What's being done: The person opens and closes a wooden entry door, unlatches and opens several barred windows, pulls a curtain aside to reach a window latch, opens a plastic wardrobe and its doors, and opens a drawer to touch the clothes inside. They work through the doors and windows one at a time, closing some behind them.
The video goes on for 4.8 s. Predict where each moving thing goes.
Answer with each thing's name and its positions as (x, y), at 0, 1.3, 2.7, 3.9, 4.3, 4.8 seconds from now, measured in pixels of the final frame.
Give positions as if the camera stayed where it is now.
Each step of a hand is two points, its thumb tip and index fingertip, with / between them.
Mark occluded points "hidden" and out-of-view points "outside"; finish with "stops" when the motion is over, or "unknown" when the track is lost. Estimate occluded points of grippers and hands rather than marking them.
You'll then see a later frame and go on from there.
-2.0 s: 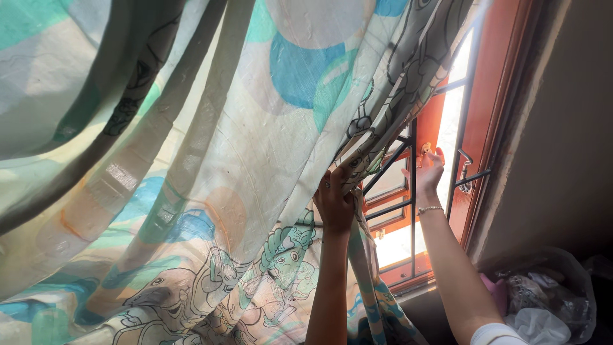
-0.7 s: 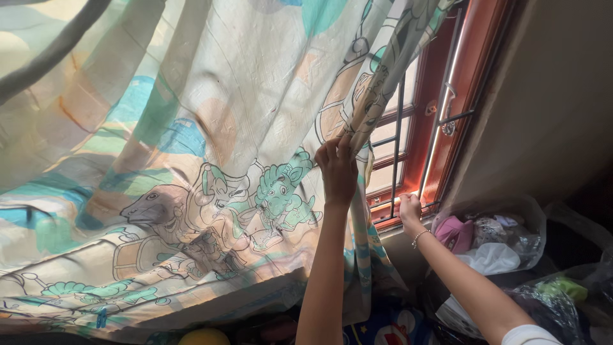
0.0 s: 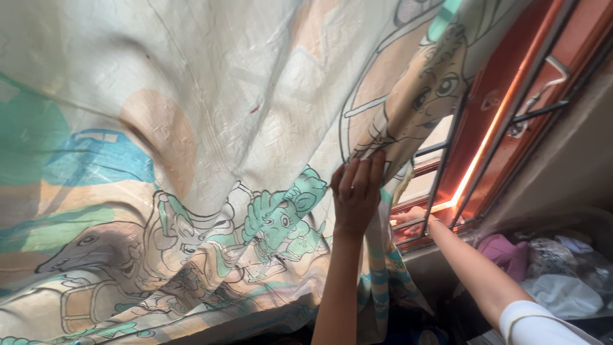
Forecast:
cartoon-print curtain: (220, 163) (211, 187) (170, 198) (133, 208) (142, 213) (142, 211)
red-brown wooden window sash: (450, 134) (449, 145) (411, 158) (371, 158) (376, 160) (381, 161)
left hand: (369, 168)/(380, 153) (372, 168)/(381, 154) (287, 229)/(282, 222) (252, 238)/(254, 220) (252, 240)/(256, 223) (254, 241)/(256, 225)
right hand: (382, 215)/(394, 227) (387, 221)/(395, 235) (319, 247)/(319, 241) (294, 246)/(308, 258) (304, 255)/(314, 252) (317, 254)/(329, 256)

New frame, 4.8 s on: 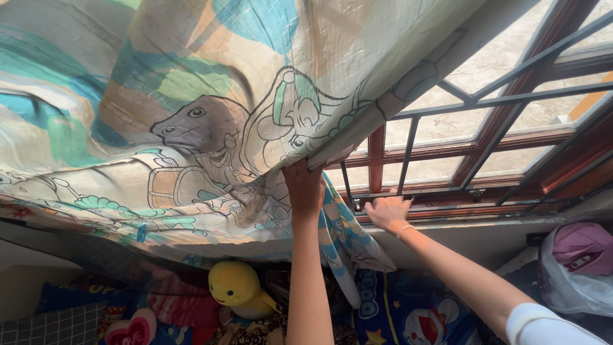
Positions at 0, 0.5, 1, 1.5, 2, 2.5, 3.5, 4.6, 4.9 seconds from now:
cartoon-print curtain: (220, 115) (225, 115) (280, 110) (306, 88) (279, 155) (279, 155) hidden hidden hidden
left hand: (316, 171)/(323, 155) (323, 167)/(326, 151) (389, 219)/(390, 206) (432, 187)/(431, 155) (156, 268)/(144, 257) unknown
right hand: (366, 201)/(377, 207) (378, 202)/(392, 205) (389, 209)/(396, 209) (443, 232)/(450, 233) (224, 168)/(217, 168) outside unknown

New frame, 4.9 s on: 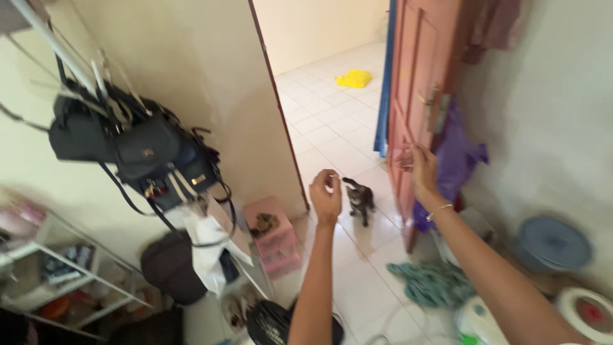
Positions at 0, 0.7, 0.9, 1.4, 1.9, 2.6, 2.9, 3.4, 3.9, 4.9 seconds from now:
red-brown panelled wooden door: (421, 96) (421, 96) (421, 96) (468, 62) (478, 51) (480, 59) (455, 62) (436, 72) (406, 73) (384, 54)
left hand: (337, 174)/(336, 174) (347, 96)/(347, 98) (354, 89)/(354, 91) (385, 70)/(386, 72) (435, 66)/(439, 56) (417, 81)/(420, 70) (400, 83)/(401, 73) (388, 87)/(388, 75) (362, 81)/(361, 69) (415, 46)/(421, 37)
right hand: (414, 146)/(403, 148) (404, 107)/(405, 106) (425, 107)/(429, 113) (472, 151)/(467, 149) (484, 189)/(489, 197) (400, 188)/(397, 187) (364, 174)/(363, 175) (336, 164)/(336, 165) (303, 149)/(306, 150) unknown

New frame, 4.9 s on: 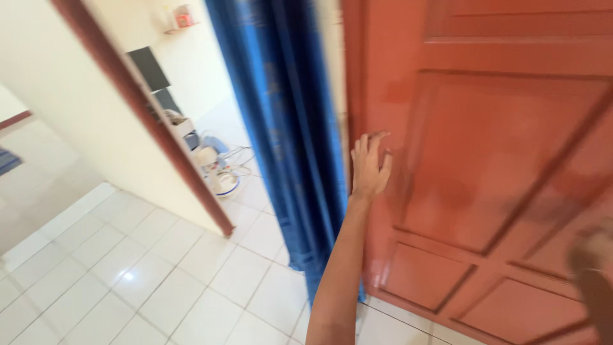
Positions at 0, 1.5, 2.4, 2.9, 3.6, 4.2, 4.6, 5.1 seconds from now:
left hand: (389, 151)/(389, 131) (218, 94)/(220, 89) (259, 43)/(261, 42) (279, 28)/(281, 27) (302, 11)/(303, 10) outside outside outside

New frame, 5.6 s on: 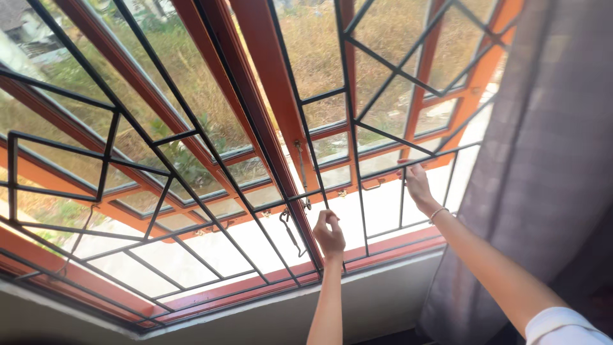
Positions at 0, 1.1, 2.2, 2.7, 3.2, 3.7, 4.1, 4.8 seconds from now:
red wooden multi-pane window sash: (388, 86) (374, 84) (379, 103) (399, 120) (404, 132) (391, 138) (381, 141) (386, 156)
metal window stay hook: (303, 172) (302, 168) (317, 212) (317, 221) stops
left hand: (328, 215)/(334, 213) (307, 185)/(309, 181) (326, 211)/(323, 209) (336, 232)/(324, 222) (382, 255)/(384, 250) (409, 254)/(388, 226) (409, 258)/(389, 226) (403, 248)/(396, 243)
right hand: (403, 164)/(399, 163) (369, 131)/(380, 124) (375, 132)/(384, 127) (393, 146)/(397, 138) (426, 185)/(423, 182) (431, 227)/(425, 219) (428, 223)/(423, 211) (462, 235)/(460, 235)

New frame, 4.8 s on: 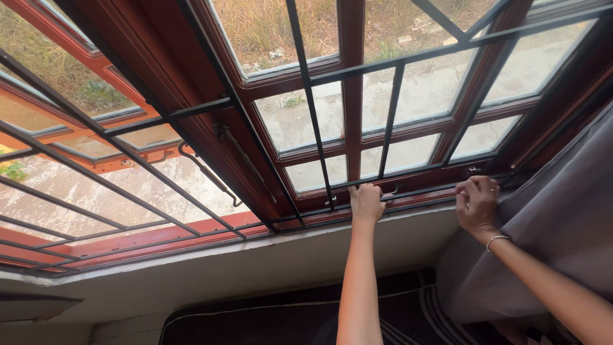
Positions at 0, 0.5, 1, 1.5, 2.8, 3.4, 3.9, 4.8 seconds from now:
red wooden multi-pane window sash: (383, 81) (379, 84) (374, 91) (385, 97) (388, 104) (388, 104) (388, 104) hidden
red wooden multi-pane window sash: (62, 96) (62, 96) (62, 96) (62, 96) (62, 96) (62, 96) (62, 96) (151, 50)
left hand: (386, 203)/(379, 197) (383, 205)/(379, 198) (383, 204)/(378, 198) (390, 206)/(384, 200) (329, 214)/(328, 207) (321, 222)/(322, 215) (137, 254)/(138, 247) (42, 171)/(44, 170)
right hand: (463, 195)/(461, 195) (470, 180)/(482, 170) (470, 178)/(474, 181) (410, 204)/(413, 210) (341, 206)/(339, 211) (347, 221)/(356, 226) (218, 213)/(216, 208) (191, 88)/(202, 86)

